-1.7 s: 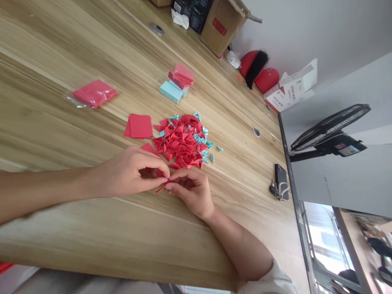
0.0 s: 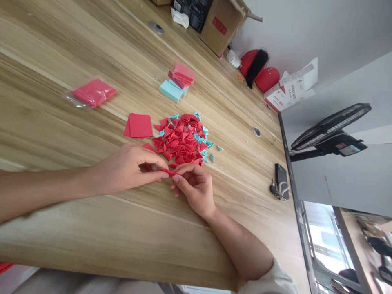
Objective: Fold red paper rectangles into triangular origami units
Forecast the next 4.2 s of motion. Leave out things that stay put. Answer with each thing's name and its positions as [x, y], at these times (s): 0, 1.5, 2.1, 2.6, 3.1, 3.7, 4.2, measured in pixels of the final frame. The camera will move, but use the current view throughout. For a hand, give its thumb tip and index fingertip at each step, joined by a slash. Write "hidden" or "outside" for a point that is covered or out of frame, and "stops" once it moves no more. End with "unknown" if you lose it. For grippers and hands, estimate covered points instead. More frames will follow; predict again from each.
left hand: [167, 173]/[167, 177] [168, 172]/[164, 182] stops

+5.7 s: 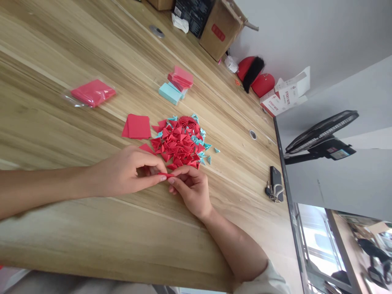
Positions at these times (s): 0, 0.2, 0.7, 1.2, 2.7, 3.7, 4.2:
right hand: [167, 178]/[171, 178] [168, 179]/[172, 176] [166, 180]/[174, 179] [166, 181]/[171, 180] [158, 193]/[171, 178] [159, 192]/[169, 179] [155, 196]/[170, 178]

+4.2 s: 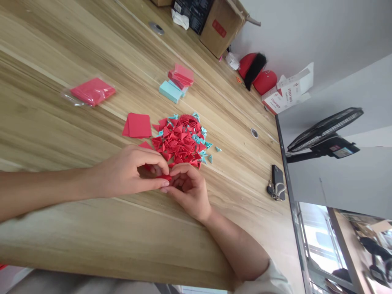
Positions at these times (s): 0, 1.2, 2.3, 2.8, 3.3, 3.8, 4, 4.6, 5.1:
left hand: [164, 181]/[164, 181] [167, 173]/[169, 176] [166, 178]/[166, 184] [166, 176]/[166, 182] [164, 174]/[169, 184] [167, 173]/[171, 179] [165, 177]/[171, 182] [165, 175]/[159, 180] [166, 181]/[169, 183]
right hand: [156, 195]/[171, 177] [171, 180]/[173, 170] [169, 181]/[171, 178] [174, 180]/[170, 183] [169, 181]/[171, 181] [171, 179]/[173, 180] [170, 181]/[173, 184] [161, 201]/[174, 181] [176, 175]/[178, 176]

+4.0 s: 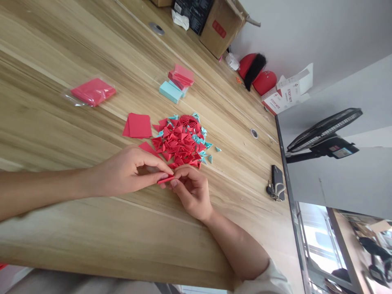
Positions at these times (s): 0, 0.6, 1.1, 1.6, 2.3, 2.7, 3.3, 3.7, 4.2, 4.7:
left hand: [165, 177]/[171, 182] [165, 175]/[159, 180] [166, 181]/[169, 183] [169, 175]/[163, 189] [169, 174]/[158, 189] [168, 175]/[158, 188] [166, 177]/[160, 184] [166, 179]/[160, 187] [167, 178]/[160, 187] [169, 173]/[157, 185]
right hand: [171, 181]/[173, 184] [162, 201]/[174, 181] [177, 175]/[178, 176] [173, 182]/[174, 180] [171, 192]/[160, 183] [170, 192]/[159, 184] [173, 184]/[167, 179] [168, 181]/[165, 191] [171, 177]/[168, 185] [177, 182]/[174, 177]

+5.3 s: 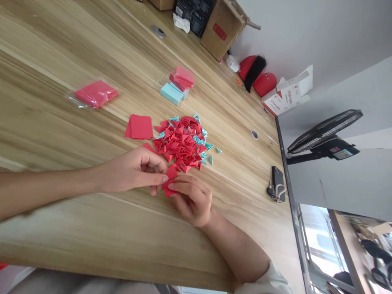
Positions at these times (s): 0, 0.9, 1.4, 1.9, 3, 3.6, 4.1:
left hand: [171, 181]/[162, 186] [170, 183]/[165, 191] [170, 185]/[160, 192] [170, 183]/[159, 193] [172, 185]/[159, 193] [170, 181]/[155, 190] [168, 185]/[165, 190]
right hand: [173, 195]/[165, 190] [174, 180]/[177, 183] [173, 178]/[178, 182] [175, 178]/[180, 183] [178, 174]/[181, 182] [181, 173]/[182, 172] [170, 180]/[173, 187]

